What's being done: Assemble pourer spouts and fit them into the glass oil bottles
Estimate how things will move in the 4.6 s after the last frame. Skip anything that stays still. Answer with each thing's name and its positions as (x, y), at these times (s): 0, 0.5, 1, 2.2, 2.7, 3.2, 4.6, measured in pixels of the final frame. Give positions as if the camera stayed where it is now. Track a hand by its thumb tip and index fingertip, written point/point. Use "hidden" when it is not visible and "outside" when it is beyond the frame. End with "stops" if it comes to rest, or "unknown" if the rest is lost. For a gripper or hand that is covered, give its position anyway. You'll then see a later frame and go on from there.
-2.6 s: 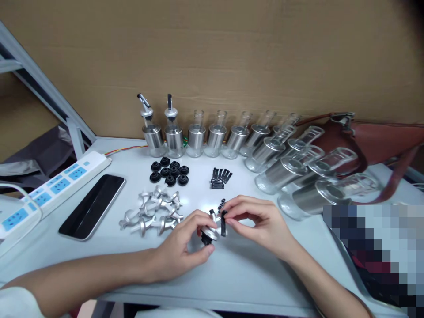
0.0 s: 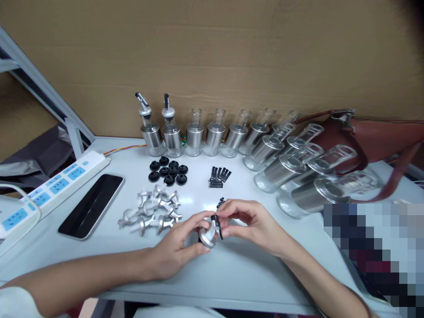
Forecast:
silver pourer spout: (208, 235) (207, 234) (208, 234) (248, 183) (268, 176) (249, 192) (226, 209)
black spout lever: (219, 228) (216, 227) (212, 220) (255, 169) (253, 171) (251, 173) (229, 193)
glass oil bottle with steel sleeve: (195, 136) (195, 136) (195, 136) (194, 140) (201, 131) (210, 271) (219, 282)
left hand: (210, 247)/(215, 215) (209, 248)/(213, 215) (215, 258)/(204, 221) (200, 125)/(200, 114) (201, 99)/(201, 96) (226, 226)/(228, 224) (234, 240)/(218, 213)
right hand: (219, 237)/(221, 224) (214, 233)/(216, 225) (214, 240)/(208, 215) (253, 187)/(248, 180) (271, 182)/(267, 169) (248, 210)/(251, 181) (228, 232)/(226, 205)

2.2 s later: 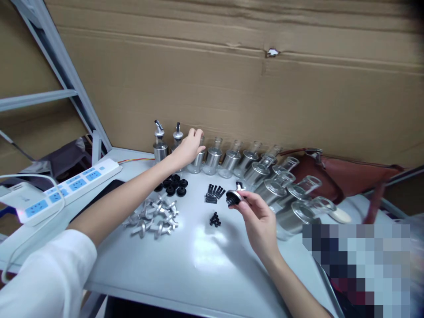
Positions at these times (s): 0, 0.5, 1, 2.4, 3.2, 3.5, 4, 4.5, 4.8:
silver pourer spout: (235, 195) (248, 191) (232, 199) (215, 210) (210, 214) (204, 165) (202, 136) stops
black spout lever: (240, 185) (237, 185) (234, 185) (218, 198) (214, 201) (205, 151) (204, 126) (202, 131) (204, 130)
glass oil bottle with steel sleeve: (196, 159) (202, 152) (199, 258) (205, 271) (198, 272) (195, 211) (198, 158) stops
left hand: (203, 148)/(203, 139) (204, 131)/(205, 129) (214, 222)/(215, 221) (220, 238)/(209, 217) (220, 229)/(203, 222) (212, 178)/(194, 169) (202, 143)/(199, 138) (200, 146)/(198, 140) (200, 145)/(201, 139)
right hand: (239, 199)/(236, 194) (251, 196)/(250, 187) (232, 216)/(236, 193) (215, 231)/(215, 209) (214, 231)/(210, 217) (244, 207)/(235, 195) (245, 199)/(235, 195) stops

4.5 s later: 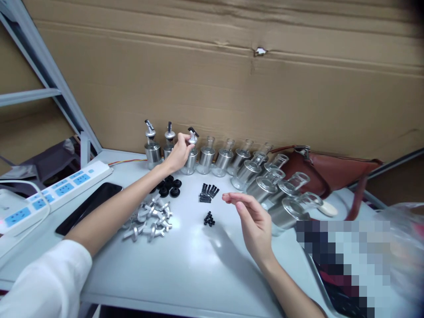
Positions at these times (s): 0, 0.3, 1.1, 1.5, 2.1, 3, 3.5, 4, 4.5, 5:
silver pourer spout: hidden hidden hidden (170, 204) (202, 214) (198, 226) (196, 225) (196, 223) (199, 225) (200, 226)
left hand: (192, 146)/(190, 140) (192, 145)/(193, 138) (160, 208)/(176, 213) (165, 203)/(176, 204) (197, 220)/(201, 214) (199, 240)/(202, 227) (198, 237)/(199, 224) (197, 235)/(200, 222) (198, 239)/(203, 226) (199, 240)/(204, 230)
right hand: (237, 201)/(228, 197) (234, 199)/(227, 196) (228, 200)/(223, 199) (229, 200)/(223, 199) (208, 217)/(207, 216) (215, 209)/(209, 209) (218, 211)/(212, 213) (218, 207)/(214, 207) (211, 214)/(209, 209) (210, 218)/(209, 212)

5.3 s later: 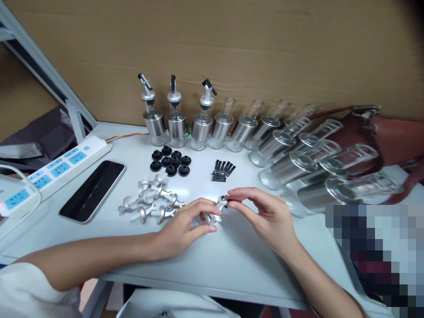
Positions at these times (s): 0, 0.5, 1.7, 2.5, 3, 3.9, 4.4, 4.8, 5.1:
silver pourer spout: (216, 212) (218, 214) (234, 194) (230, 192) (227, 195) (227, 203) (227, 210) (227, 218) (228, 231)
small black spout plug: (225, 197) (230, 204) (250, 188) (245, 189) hidden hidden hidden hidden hidden
black ribbed stopper: hidden (183, 170) (184, 162) (193, 171) (208, 191) (214, 203) (215, 210) (217, 218) (218, 232)
left hand: (214, 226)/(222, 218) (216, 228)/(224, 221) (186, 168)/(191, 164) (187, 167)/(184, 171) (202, 187)/(198, 191) (210, 207)/(209, 201) (211, 215)/(207, 212) (216, 226)/(212, 224) (217, 240)/(217, 244)
right hand: (228, 203)/(227, 197) (231, 198)/(227, 190) (248, 186)/(237, 184) (245, 188)/(234, 180) (245, 200)/(245, 199) (230, 206)/(229, 202) (226, 215)/(229, 217) (225, 221)/(229, 222) (226, 235)/(229, 239)

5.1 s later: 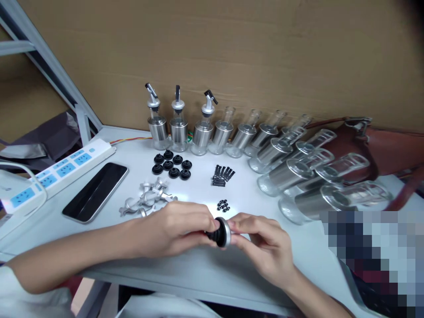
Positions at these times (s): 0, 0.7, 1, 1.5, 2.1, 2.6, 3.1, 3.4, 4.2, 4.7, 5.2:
silver pourer spout: (227, 232) (220, 218) (212, 218) (217, 216) (211, 221) (210, 222) (211, 211) (207, 208) (211, 219) (214, 218) (215, 221)
black ribbed stopper: (217, 232) (212, 219) (209, 219) (216, 217) (211, 224) (210, 226) (212, 221) (207, 219) (213, 232) (216, 231) (217, 235)
black spout lever: hidden hidden hidden hidden hidden hidden hidden hidden (237, 196) (216, 201) (216, 204)
left hand: (216, 241)/(216, 245) (218, 232)/(209, 224) (218, 227)/(201, 216) (213, 215)/(214, 213) (209, 235)/(208, 219) (206, 236)/(204, 225) (208, 228)/(216, 212) (208, 227)/(210, 212) (212, 226)/(214, 223) (213, 228)/(209, 198) (214, 233)/(210, 197)
right hand: (224, 236)/(228, 240) (224, 221)/(214, 217) (214, 220)/(200, 209) (219, 220)/(210, 207) (217, 233)/(208, 219) (216, 238)/(209, 226) (213, 228)/(214, 220) (218, 220)/(212, 204) (243, 194)/(241, 197) (223, 206)/(223, 213) (225, 205)/(220, 207)

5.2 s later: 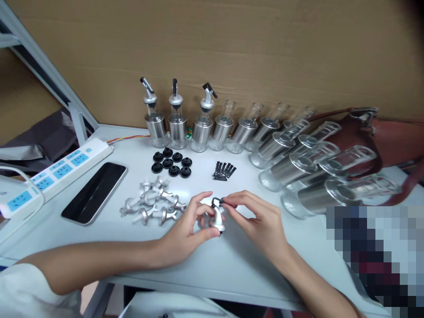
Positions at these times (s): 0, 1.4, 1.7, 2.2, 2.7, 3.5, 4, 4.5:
silver pourer spout: (217, 219) (215, 215) (221, 215) (252, 184) (266, 179) (245, 190) (218, 207) (217, 207)
black ribbed stopper: (219, 233) hidden (220, 228) (247, 197) (261, 190) (236, 203) (214, 220) (214, 220)
black spout lever: (218, 201) (215, 200) (223, 199) (255, 169) (270, 163) (260, 167) (227, 188) (228, 188)
glass oil bottle with steel sleeve: (223, 128) (223, 128) (223, 128) (228, 123) (223, 131) (201, 274) (198, 284) (198, 270)
left hand: (216, 231)/(211, 195) (213, 225)/(209, 199) (214, 223)/(216, 198) (227, 132)/(240, 111) (232, 106)/(235, 105) (223, 232)/(206, 191) (221, 237)/(216, 204) (225, 254)/(209, 206)
right hand: (227, 203)/(222, 205) (218, 224)/(215, 202) (225, 226)/(225, 205) (251, 199)/(250, 189) (257, 196)/(259, 179) (236, 238)/(256, 185) (221, 235)/(207, 203) (206, 279)/(210, 202)

